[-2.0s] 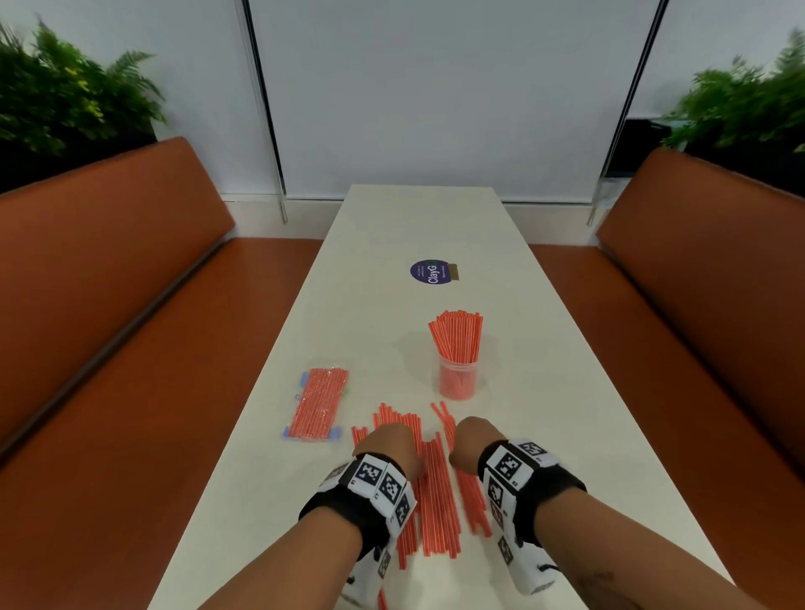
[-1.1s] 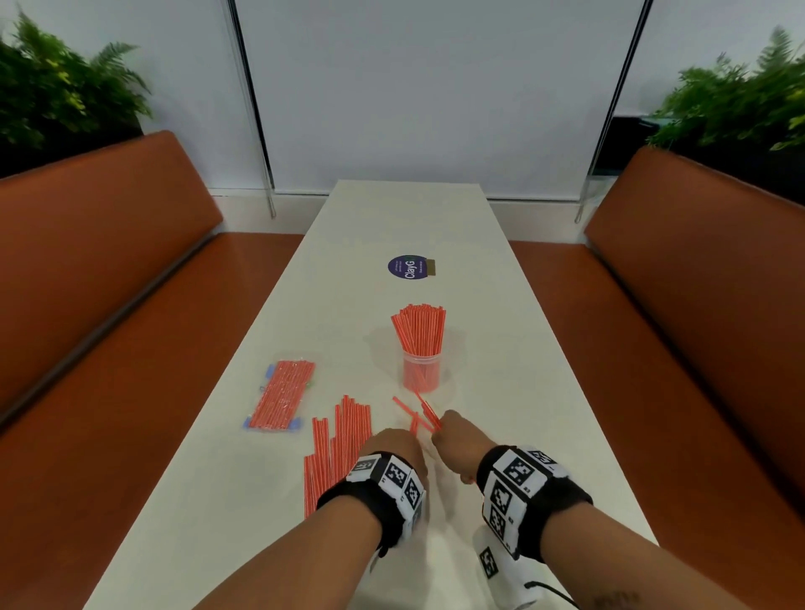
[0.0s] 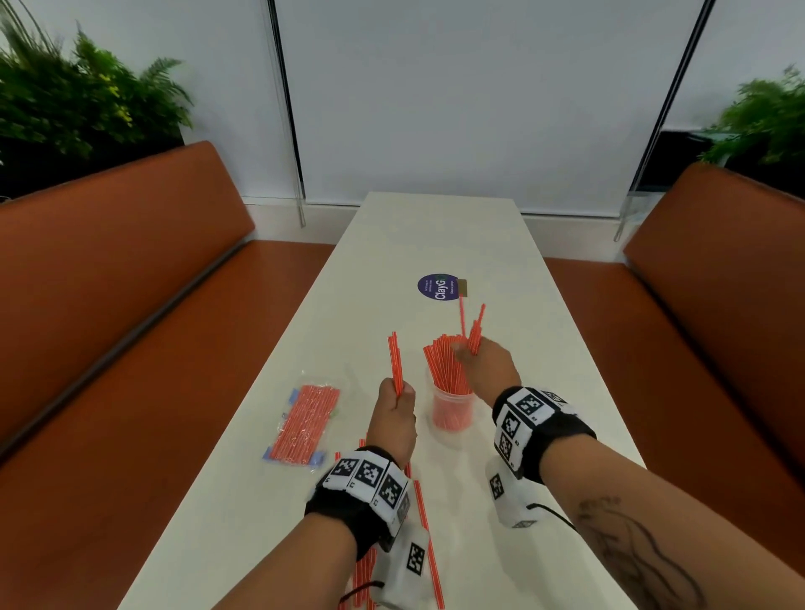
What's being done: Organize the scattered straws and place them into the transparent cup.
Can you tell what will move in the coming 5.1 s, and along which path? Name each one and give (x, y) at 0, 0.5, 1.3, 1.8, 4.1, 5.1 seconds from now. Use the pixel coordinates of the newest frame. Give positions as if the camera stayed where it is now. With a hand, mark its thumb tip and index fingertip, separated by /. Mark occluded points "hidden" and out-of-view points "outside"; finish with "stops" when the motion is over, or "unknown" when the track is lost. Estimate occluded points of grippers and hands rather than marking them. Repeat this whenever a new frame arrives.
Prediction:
small bunch of red straws: (398, 384) (416, 344) hidden hidden hidden hidden
small bunch of red straws: hidden hidden hidden hidden (350, 427) (417, 391)
left hand: (408, 386)/(411, 397) (418, 336)/(433, 351) (466, 386)/(433, 333) (441, 371)/(441, 330) (353, 447)/(354, 446) (424, 403)/(434, 410)
right hand: (453, 335)/(457, 357) (459, 390)/(464, 396) (476, 403)/(483, 393) (464, 376)/(464, 331) (400, 457)/(402, 465) (475, 357)/(472, 320)

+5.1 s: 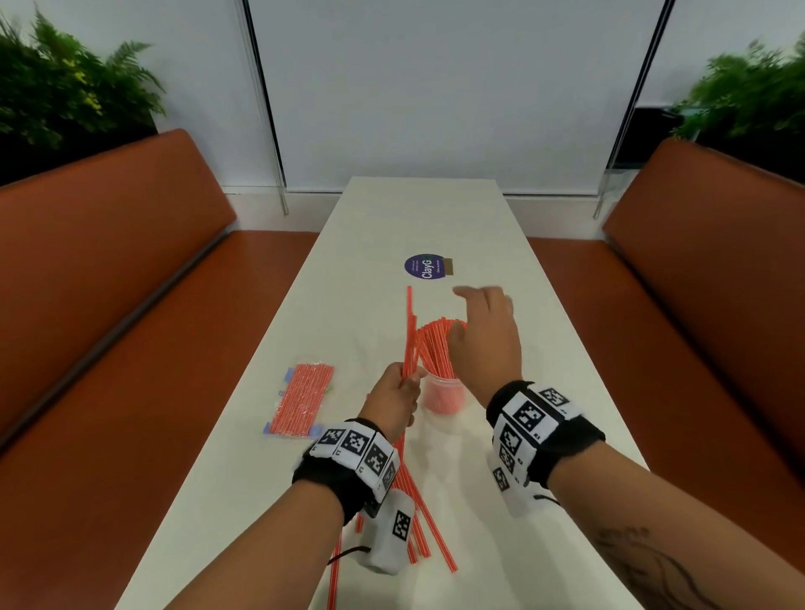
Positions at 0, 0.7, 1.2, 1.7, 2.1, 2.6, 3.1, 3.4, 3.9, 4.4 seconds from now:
small bunch of red straws: (409, 358) (425, 375) (416, 358) (428, 400) (488, 298) (463, 347) hidden hidden hidden hidden
left hand: (416, 369)/(426, 376) (437, 373)/(439, 396) (412, 337)/(419, 339) (406, 337)/(427, 353) (417, 346)/(413, 334) (426, 373)/(421, 366) (442, 348)/(443, 314) (432, 344)/(401, 311) (424, 340)/(420, 291) (431, 338)/(436, 299)
right hand: (462, 323)/(458, 289) (433, 330)/(417, 323) (411, 400)/(403, 351) (411, 388)/(418, 409) (472, 289)/(468, 296) (452, 363)/(465, 359) (454, 349)/(453, 312) (448, 345)/(472, 303) (450, 354)/(471, 299) (450, 342)/(460, 295)

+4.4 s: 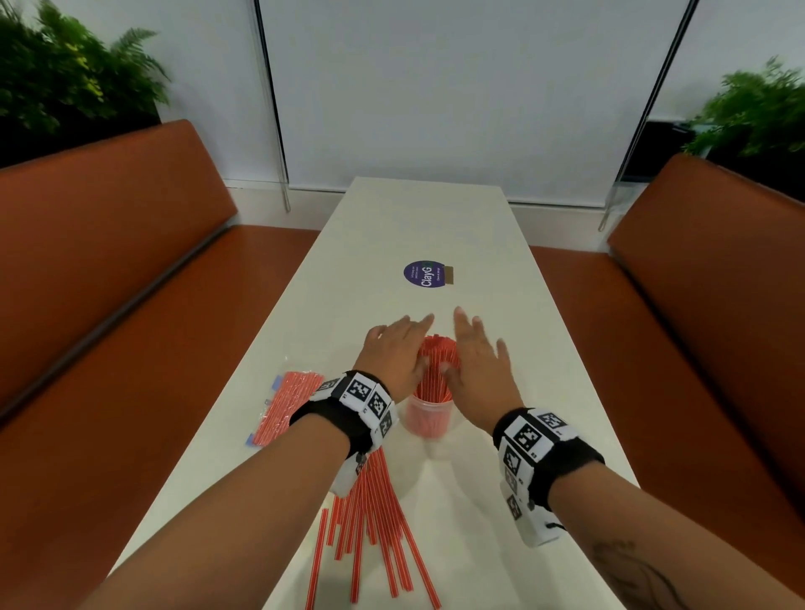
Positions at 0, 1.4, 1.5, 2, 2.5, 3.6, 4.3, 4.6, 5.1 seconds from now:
small bunch of red straws: (352, 516) (334, 523) (332, 522) (347, 468) (330, 446) (332, 456) (331, 483) (313, 472) (308, 480)
small bunch of red straws: (387, 522) (390, 502) (380, 505) (380, 458) (396, 442) (415, 482) (416, 481) (409, 466) (442, 340)
left hand: (425, 354)/(432, 313) (353, 473)/(339, 467) (351, 477)/(337, 470) (343, 483)/(341, 474) (346, 431)/(349, 437) (341, 431)/(345, 450) (352, 498)/(330, 492) (326, 490)/(302, 463) (333, 488)/(297, 501)
right hand: (445, 360)/(458, 310) (367, 483)/(391, 476) (370, 485)/(387, 493) (399, 490)/(402, 474) (412, 468)/(404, 461) (419, 516)/(438, 495) (432, 489)/(437, 497) (414, 471)/(413, 471) (429, 330)/(422, 352)

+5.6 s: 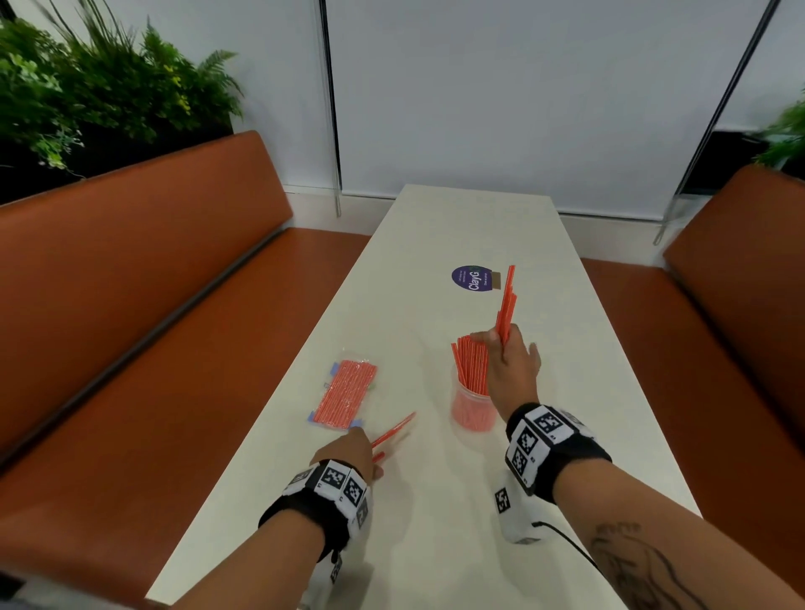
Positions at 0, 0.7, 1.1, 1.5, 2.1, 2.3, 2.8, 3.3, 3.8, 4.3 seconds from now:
small bunch of red straws: (381, 440) (399, 447) (438, 383) (464, 407) (468, 406) (470, 414) (472, 429) (494, 327) hidden hidden
left hand: (371, 460)/(354, 430) (393, 458)/(381, 471) (442, 379)/(444, 400) (477, 385)/(482, 406) (465, 380)/(480, 400) (415, 332)/(438, 345) (454, 334)/(472, 366) (481, 308)/(497, 292) (451, 345)/(457, 321) (477, 357)/(457, 305)
right hand: (492, 325)/(478, 335) (518, 329)/(546, 311) (468, 350)/(472, 351) (480, 345)/(471, 366) (455, 408)/(461, 427) (455, 418)/(455, 427) (455, 416)/(461, 442) (481, 333)/(479, 342) (511, 326)/(502, 308) (493, 361)/(531, 309)

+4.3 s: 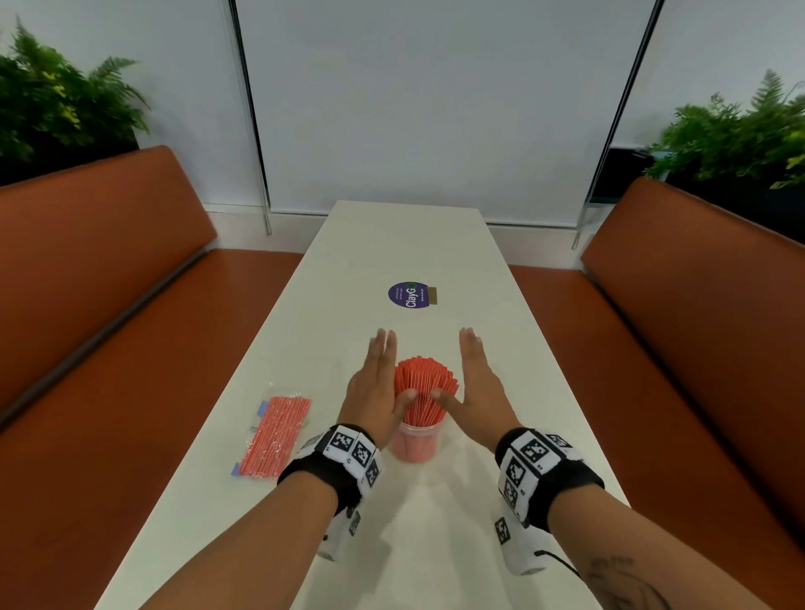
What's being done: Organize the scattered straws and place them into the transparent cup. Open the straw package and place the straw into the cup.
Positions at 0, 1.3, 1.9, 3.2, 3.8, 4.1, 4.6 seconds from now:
clear plastic straw package: (274, 436) (274, 436) (274, 436) (331, 459) (430, 491) (428, 497) (425, 505)
thick bundle of red straws: (274, 436) (274, 436) (274, 436) (331, 459) (430, 491) (429, 491) (415, 479)
left hand: (414, 384)/(390, 331) (422, 384)/(425, 349) (371, 372)/(377, 356) (317, 460)/(317, 454) (408, 495)/(411, 498) (414, 493)/(412, 498) (418, 496)/(423, 500)
right hand: (430, 386)/(463, 329) (418, 400)/(431, 345) (418, 384)/(418, 349) (353, 453)/(344, 455) (456, 480)/(449, 470) (466, 492)/(452, 501) (455, 492)/(438, 493)

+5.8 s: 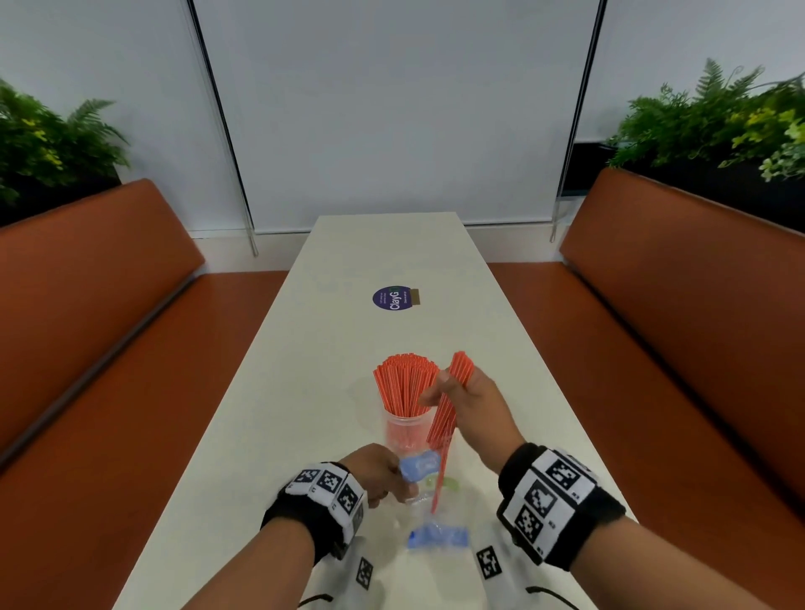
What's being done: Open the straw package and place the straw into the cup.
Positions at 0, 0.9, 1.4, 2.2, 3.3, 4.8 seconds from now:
clear plastic straw package: (430, 499) (407, 507) (419, 506) (416, 516) (413, 507) (413, 507)
thick bundle of red straws: (449, 400) (482, 429) (477, 456) (491, 413) (415, 339) hidden
single red straw: (441, 475) (416, 486) (428, 483) (443, 438) (403, 333) hidden
left hand: (409, 495)/(402, 496) (379, 486)/(374, 480) (403, 484)/(395, 476) (401, 482)/(389, 476) (402, 365)/(402, 366) (402, 390)/(401, 349)
right hand: (440, 368)/(427, 395) (460, 397)/(456, 405) (447, 422)/(450, 439) (463, 390)/(469, 400) (400, 322)/(398, 331) (417, 387)/(406, 352)

